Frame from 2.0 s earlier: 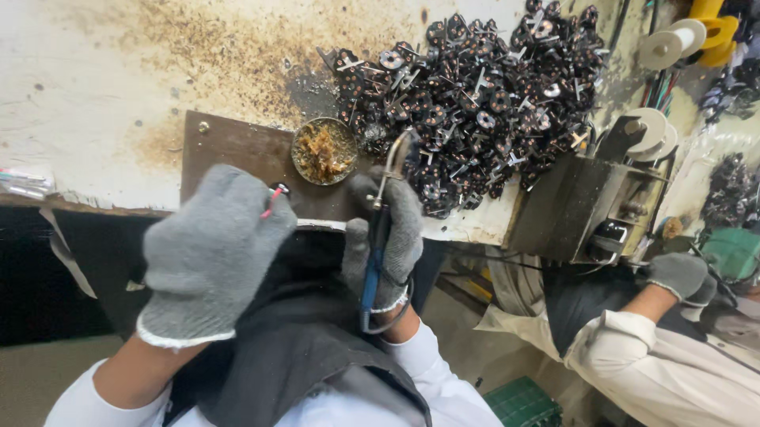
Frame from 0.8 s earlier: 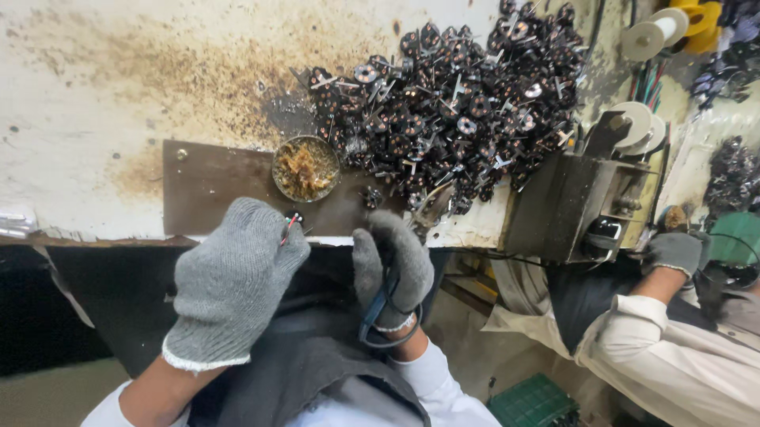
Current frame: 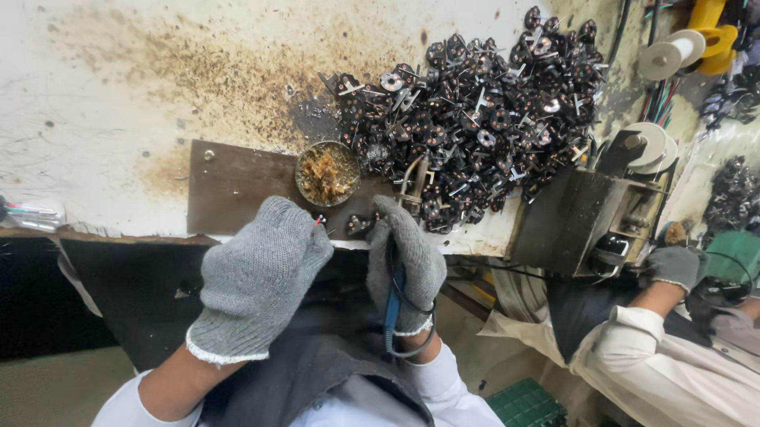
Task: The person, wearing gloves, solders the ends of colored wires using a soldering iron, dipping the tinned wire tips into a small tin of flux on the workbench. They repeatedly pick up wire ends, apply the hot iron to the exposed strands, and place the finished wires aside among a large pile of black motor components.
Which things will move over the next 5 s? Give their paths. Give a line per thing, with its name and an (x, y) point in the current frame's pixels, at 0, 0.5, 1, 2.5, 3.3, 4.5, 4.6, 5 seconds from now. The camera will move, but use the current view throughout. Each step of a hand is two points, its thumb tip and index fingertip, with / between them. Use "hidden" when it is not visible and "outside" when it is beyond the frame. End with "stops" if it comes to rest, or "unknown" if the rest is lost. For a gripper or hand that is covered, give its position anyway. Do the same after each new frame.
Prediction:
blue-handled soldering iron: (399, 243) (383, 259) (381, 253) (420, 252) (408, 281) (406, 263) (407, 260) (426, 247)
black multi-wire cable with round component attached: (315, 227) (316, 224) (302, 235) hidden hidden hidden hidden hidden
black cable with red, green and white wires: hidden hidden hidden hidden hidden (331, 303) (324, 295) (294, 253)
left hand: (321, 235)/(306, 232) (323, 240)/(306, 232) (309, 235)/(290, 235) outside (334, 304)/(343, 273) (351, 315)/(344, 319) (343, 301)/(331, 296) (326, 227)/(317, 224)
right hand: (379, 232)/(383, 216) (353, 227)/(372, 221) (353, 256)/(347, 245) (404, 241)/(410, 226) (399, 260)/(441, 235) (358, 272)/(390, 236) (359, 276)/(395, 236) (393, 236)/(427, 221)

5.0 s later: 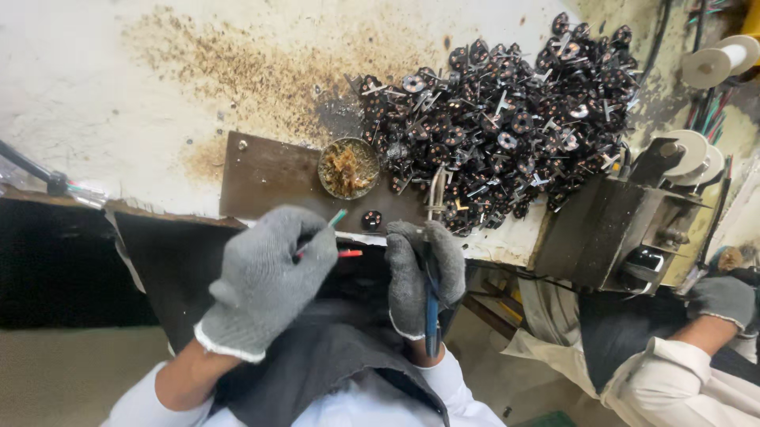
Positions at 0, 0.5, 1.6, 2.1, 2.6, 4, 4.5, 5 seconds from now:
blue-handled soldering iron: (432, 255) (391, 249) (413, 293) (422, 290) (429, 280) (411, 291) (442, 266) (493, 268)
small round black motor component: (372, 219) (369, 217) (342, 219) stops
black cable with red, green and white wires: (302, 250) (302, 214) (309, 248) (312, 247) (313, 247) stops
left hand: (332, 228)/(324, 225) (327, 201)/(316, 200) (338, 238)/(325, 225) (341, 242)/(324, 225) (340, 237)/(325, 223) (343, 241)/(326, 227) (342, 237)/(323, 230) (344, 238)/(324, 234)
right hand: (401, 243)/(434, 229) (375, 228)/(379, 215) (386, 279)/(388, 260) (389, 270)/(387, 260) (384, 275)/(385, 259) (375, 273)/(376, 250) (413, 259)/(405, 247) (443, 233)/(456, 231)

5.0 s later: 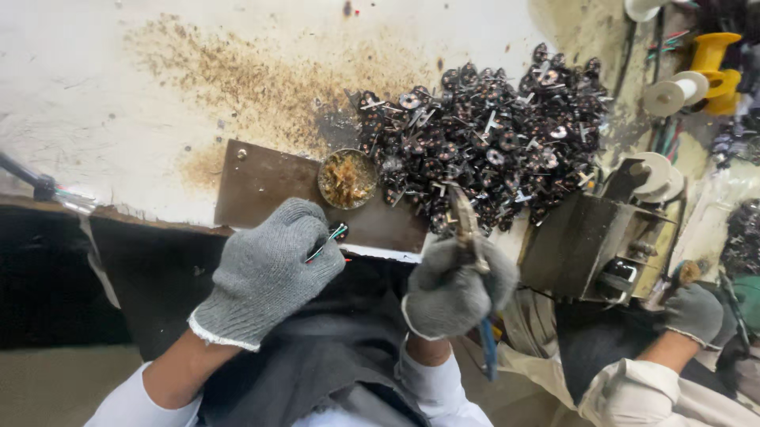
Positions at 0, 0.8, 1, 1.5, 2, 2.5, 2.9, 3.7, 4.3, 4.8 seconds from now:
blue-handled soldering iron: (477, 279) (356, 282) (427, 296) (385, 294) (423, 284) (422, 266) (420, 254) (373, 268) (367, 265) (375, 264)
small round black motor component: (338, 230) (342, 229) (343, 229) (348, 250) (369, 253) (361, 256) (358, 253) (351, 248) (345, 242) (339, 231)
black cable with red, green and white wires: (311, 256) (327, 244) (331, 241) (337, 264) (360, 275) (356, 270) (314, 211) (313, 262) (311, 250) (308, 249)
left hand: (337, 249)/(318, 245) (334, 253)/(326, 233) (337, 253)/(327, 239) (335, 292)/(337, 271) (360, 297)/(356, 281) (358, 299)/(356, 280) (339, 206)/(326, 204) (335, 251)/(326, 243) (334, 240)/(317, 238) (334, 240)/(322, 234)
right hand: (431, 245)/(442, 243) (348, 254)/(356, 250) (382, 252)/(387, 250) (353, 290)/(350, 277) (374, 286)/(419, 254) (382, 269)/(426, 243) (384, 245)/(429, 226) (354, 255)/(360, 239) (349, 256)/(354, 249) (343, 250)/(354, 237)

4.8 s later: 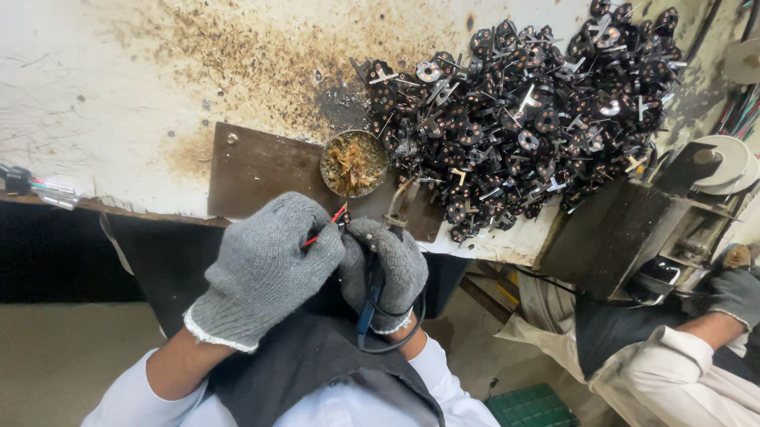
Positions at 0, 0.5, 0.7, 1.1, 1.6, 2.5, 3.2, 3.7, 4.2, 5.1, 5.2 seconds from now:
blue-handled soldering iron: (381, 255) (388, 256) (411, 259) (426, 281) (431, 292) (442, 284) (424, 313) (435, 307) (437, 290) stops
black cable with red, green and white wires: (309, 242) (316, 247) (317, 246) (322, 240) (323, 248) (327, 241) (331, 233) (332, 231) (333, 232) (330, 227) (330, 227)
left hand: (337, 232)/(324, 225) (345, 243)/(323, 236) (346, 244)/(318, 238) (347, 240)/(318, 237) (345, 255)/(324, 245) (346, 247)/(323, 246) (338, 236)/(321, 239) (343, 243)/(321, 238) (343, 248)/(322, 243) (341, 238)/(322, 238) (339, 238)/(321, 238)
right hand: (349, 237)/(359, 228) (350, 238)/(359, 231) (383, 254)/(399, 240) (388, 276)/(392, 254) (389, 286)/(390, 265) (399, 265)/(404, 240) (394, 294)/(398, 271) (407, 308)/(402, 291) (409, 297)/(405, 276) (402, 284)/(405, 262) (409, 287)/(411, 265)

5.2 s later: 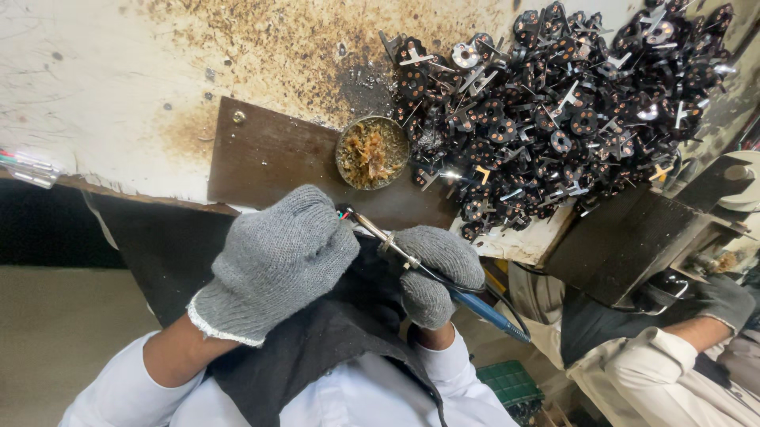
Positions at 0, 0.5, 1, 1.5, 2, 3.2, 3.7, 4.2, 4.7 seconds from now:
blue-handled soldering iron: (437, 275) (443, 280) (440, 281) (440, 283) (442, 286) (439, 286) (482, 291) (462, 261) (445, 227)
black cable with red, green and white wires: (341, 219) (342, 220) (342, 221) (334, 236) (331, 241) (346, 225) (350, 221) stops
right hand: (407, 275)/(410, 253) (411, 279)/(417, 258) (397, 272)/(402, 252) (405, 281)/(407, 255) (402, 280)/(401, 255) (406, 276)/(401, 257) (454, 276)/(457, 254) (417, 239)/(431, 221) (430, 192)/(461, 181)

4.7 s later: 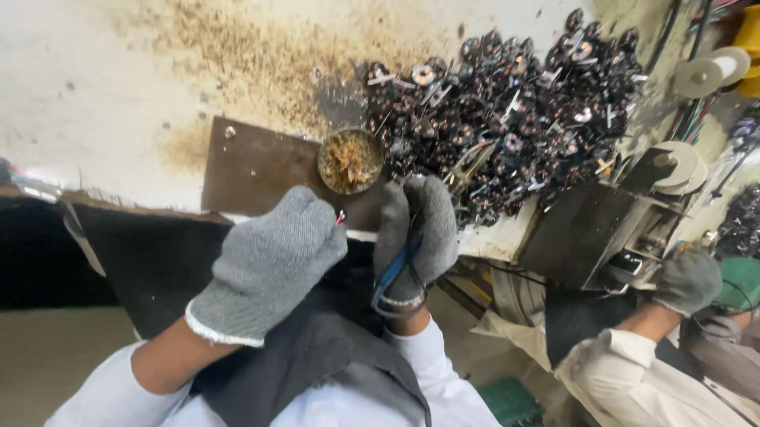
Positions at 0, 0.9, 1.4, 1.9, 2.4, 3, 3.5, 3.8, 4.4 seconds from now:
blue-handled soldering iron: (420, 225) (386, 235) (368, 251) (392, 246) (387, 232) (399, 248) (428, 240) (443, 223) (476, 275)
small round black motor component: (340, 216) (332, 222) (308, 242) hidden hidden hidden hidden hidden hidden
black cable with red, green and white wires: (336, 224) (301, 243) (266, 272) outside hidden hidden hidden hidden hidden
left hand: (341, 240)/(327, 230) (323, 235)/(306, 234) (271, 286)/(265, 263) outside (379, 275)/(382, 266) (273, 295)/(279, 279) unknown
right hand: (405, 196)/(430, 183) (367, 222)/(373, 203) (329, 260)/(351, 224) (376, 230)/(388, 221) (371, 221)/(374, 200) (359, 231)/(405, 207) (417, 225)/(428, 203) (434, 217)/(462, 174) (416, 240)/(423, 230)

